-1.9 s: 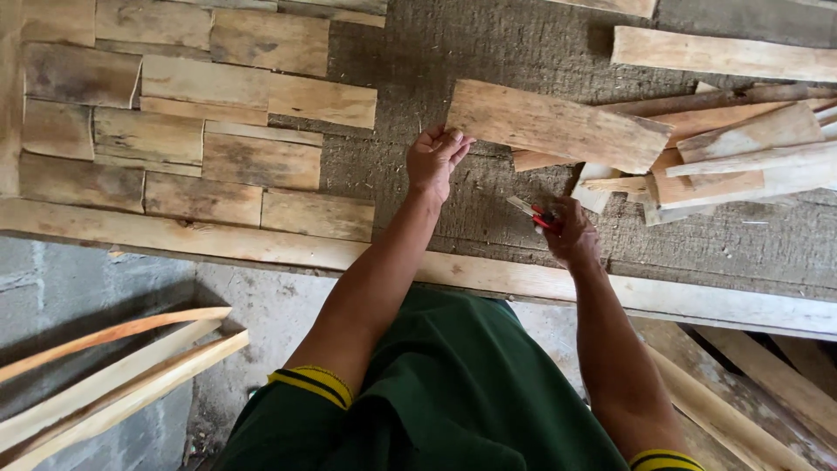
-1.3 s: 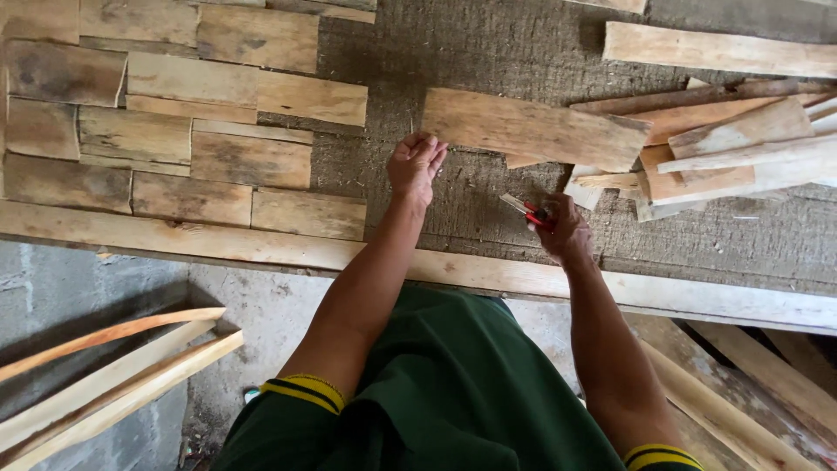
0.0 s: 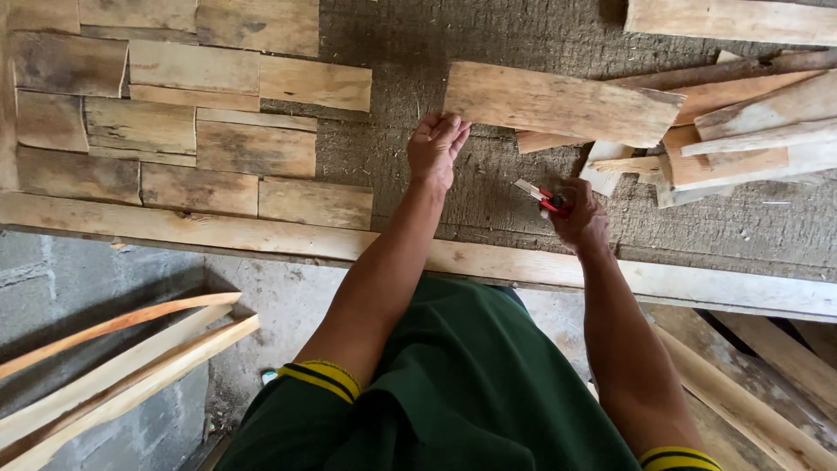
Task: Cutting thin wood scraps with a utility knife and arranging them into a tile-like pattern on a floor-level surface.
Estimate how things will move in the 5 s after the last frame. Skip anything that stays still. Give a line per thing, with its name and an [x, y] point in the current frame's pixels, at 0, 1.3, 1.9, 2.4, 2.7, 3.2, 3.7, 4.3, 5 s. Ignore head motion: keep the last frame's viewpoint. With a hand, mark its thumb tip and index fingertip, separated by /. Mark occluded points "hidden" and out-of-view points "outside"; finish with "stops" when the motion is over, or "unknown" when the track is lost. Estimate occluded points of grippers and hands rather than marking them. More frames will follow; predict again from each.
thin tan wood strip: [562, 105] [503, 106] [514, 101] [525, 100] [530, 93] [527, 104] [512, 102] [499, 97] [446, 41]
left hand: [456, 116]/[451, 115] [403, 132]/[399, 131] [407, 127]/[403, 127] [416, 120]/[410, 121] [422, 115]/[416, 115] [425, 116]/[421, 114] [422, 109]/[417, 108] [420, 101]/[418, 104] outside
right hand: [540, 209]/[566, 183] [548, 202]/[565, 189] [546, 203]/[558, 186] [547, 200]/[558, 185] [546, 202]/[558, 185] [547, 211]/[556, 195] [544, 216]/[558, 200] [542, 216]/[558, 197] [552, 201]/[564, 189]

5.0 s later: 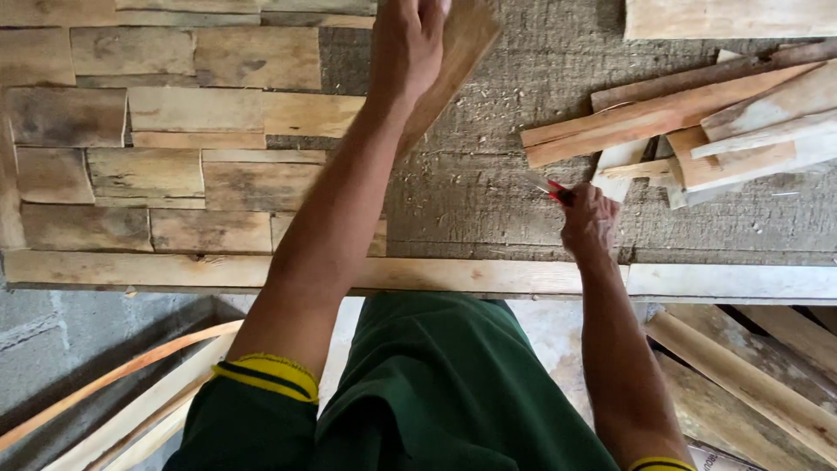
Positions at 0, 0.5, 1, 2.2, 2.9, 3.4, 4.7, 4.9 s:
thin tan wood strip: [447, 63] [396, 105] [438, 73] [435, 74] [434, 74] [435, 73] [439, 82] [440, 85]
red utility knife: [560, 194] [557, 135] [547, 170] [545, 69] [544, 71] [546, 72] [554, 108] [564, 98]
left hand: outside/[433, 4] [506, 111]/[521, 49] [514, 89]/[546, 49] [511, 82]/[536, 54] [507, 82]/[535, 53] [508, 86]/[534, 54] [518, 87]/[540, 61] [511, 88]/[538, 65]
right hand: [563, 207]/[574, 194] [562, 152]/[558, 123] [542, 192]/[544, 161] [553, 105]/[556, 56] [549, 111]/[557, 57] [555, 102]/[556, 57] [563, 136]/[560, 100] [570, 117]/[569, 85]

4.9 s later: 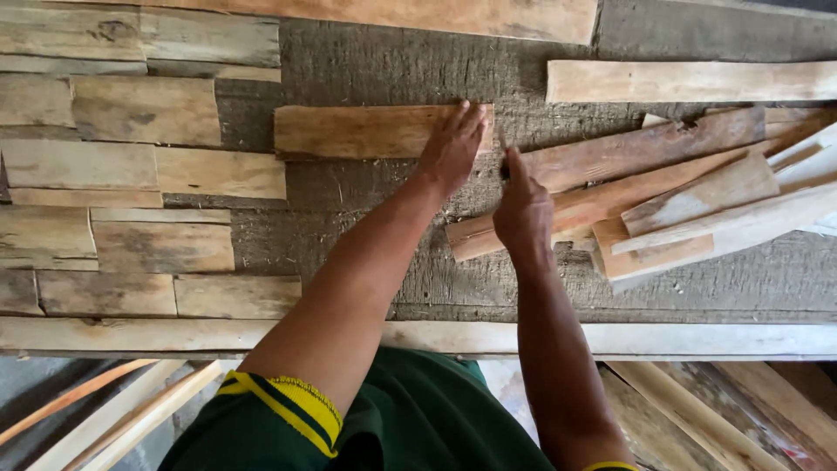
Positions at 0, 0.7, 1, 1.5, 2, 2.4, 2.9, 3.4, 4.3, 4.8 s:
thin tan wood strip: [383, 132] [385, 131] [384, 132] [383, 125] [385, 131] [389, 131] [556, 222] [331, 182] [334, 129] [333, 115]
red utility knife: [505, 164] [498, 137] [496, 138] [500, 160] [534, 184] [539, 246] [529, 239] stops
left hand: [457, 138]/[485, 114] [459, 142]/[489, 111] [458, 144]/[488, 113] [451, 135]/[489, 111] [474, 124]/[487, 103] [439, 138]/[462, 102] [593, 265]/[583, 201] [265, 151]/[255, 135] [162, 130]/[122, 102] [157, 134]/[92, 105]
right hand: [513, 179]/[511, 147] [506, 160]/[508, 124] [504, 161]/[509, 123] [508, 178]/[504, 145] [534, 204]/[546, 185] [527, 273]/[557, 248] [514, 269]/[563, 256] [355, 232]/[343, 192] [356, 167]/[333, 104] [352, 149]/[329, 91]

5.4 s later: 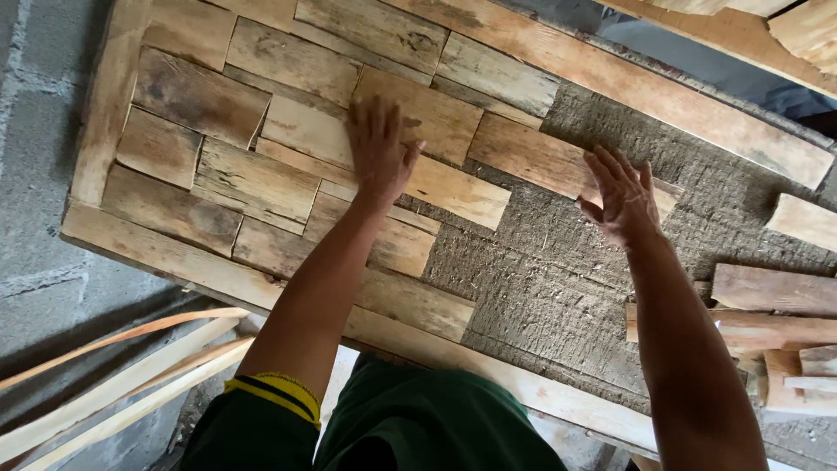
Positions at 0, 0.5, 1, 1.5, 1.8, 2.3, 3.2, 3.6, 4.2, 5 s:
red utility knife: [718, 326] [718, 326] [718, 326] [718, 326] [718, 326] [718, 326] [718, 326] [718, 326] [691, 373] [599, 296]
left hand: [424, 137]/[392, 96] [472, 152]/[468, 103] [474, 152]/[467, 104] [473, 153]/[468, 104] [474, 154]/[468, 105] [473, 155]/[467, 107] [497, 259]/[497, 213] [514, 276]/[517, 227] [516, 221]/[532, 197] [544, 217]/[569, 191]
right hand: [575, 205]/[588, 151] [577, 206]/[586, 152] [577, 206]/[591, 152] [576, 206]/[590, 154] [578, 206]/[591, 154] [577, 210]/[592, 156] [581, 233]/[623, 195] [589, 307]/[621, 290] [676, 372]/[709, 375] [614, 276]/[602, 269]

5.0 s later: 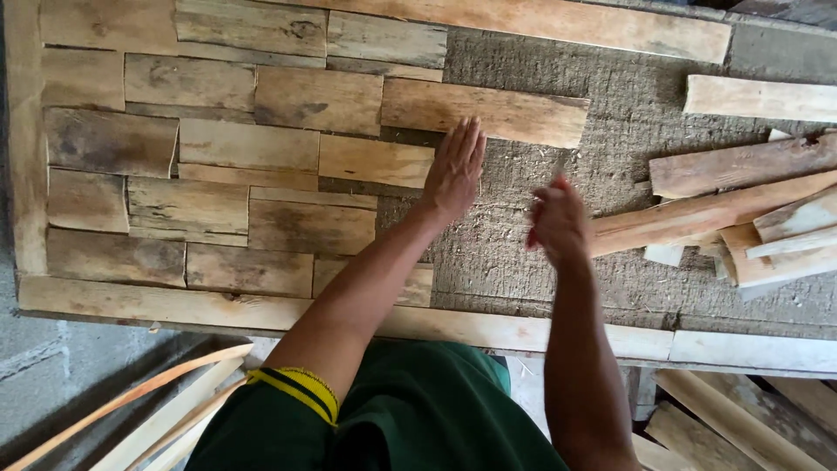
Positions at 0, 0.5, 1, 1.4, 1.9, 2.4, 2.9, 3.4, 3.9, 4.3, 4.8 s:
red utility knife: [545, 213] [502, 108] [496, 103] [494, 101] [494, 104] [500, 102] [500, 95] [495, 92] [492, 94] [499, 83] [517, 66]
left hand: [470, 158]/[481, 124] [474, 160]/[476, 123] [478, 163]/[475, 124] [467, 158]/[475, 126] [470, 141]/[474, 125] [458, 123]/[482, 115] [478, 138]/[492, 106] [477, 143]/[490, 112] [475, 140]/[498, 110] [492, 123]/[494, 113] [494, 114]/[490, 90]
right hand: [553, 189]/[541, 187] [502, 152]/[517, 117] [497, 152]/[515, 115] [498, 155]/[515, 115] [498, 163]/[512, 118] [496, 160]/[516, 118] [500, 163]/[516, 119] [498, 162]/[514, 119] [500, 174]/[510, 128] [502, 181]/[510, 132] [508, 185]/[515, 135]

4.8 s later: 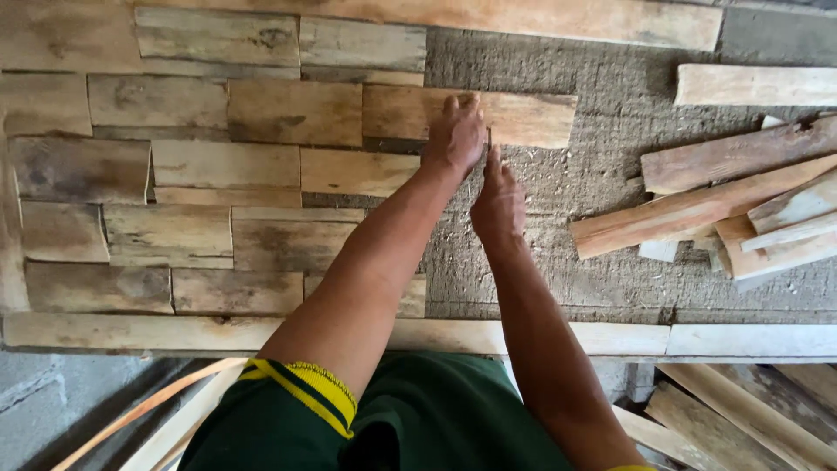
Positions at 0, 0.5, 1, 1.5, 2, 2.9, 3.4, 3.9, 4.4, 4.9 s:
red utility knife: [489, 150] [489, 149] [496, 174] [493, 119] [494, 119] [493, 148] [507, 132] [499, 121] [496, 120] [498, 174]
left hand: [477, 124]/[472, 97] [477, 119]/[471, 93] [480, 106]/[474, 85] [483, 120]/[484, 90] [474, 131]/[476, 133] [481, 117]/[477, 114] [477, 123]/[475, 135] [486, 131]/[483, 128] [477, 133]/[479, 126] [486, 114]/[479, 85]
right hand: [495, 199]/[500, 146] [496, 200]/[499, 146] [502, 191]/[501, 164] [489, 144]/[505, 111] [485, 142]/[502, 108] [500, 174]/[499, 140] [509, 149]/[509, 129] [495, 140]/[508, 115] [492, 142]/[505, 111] [506, 195]/[500, 173]

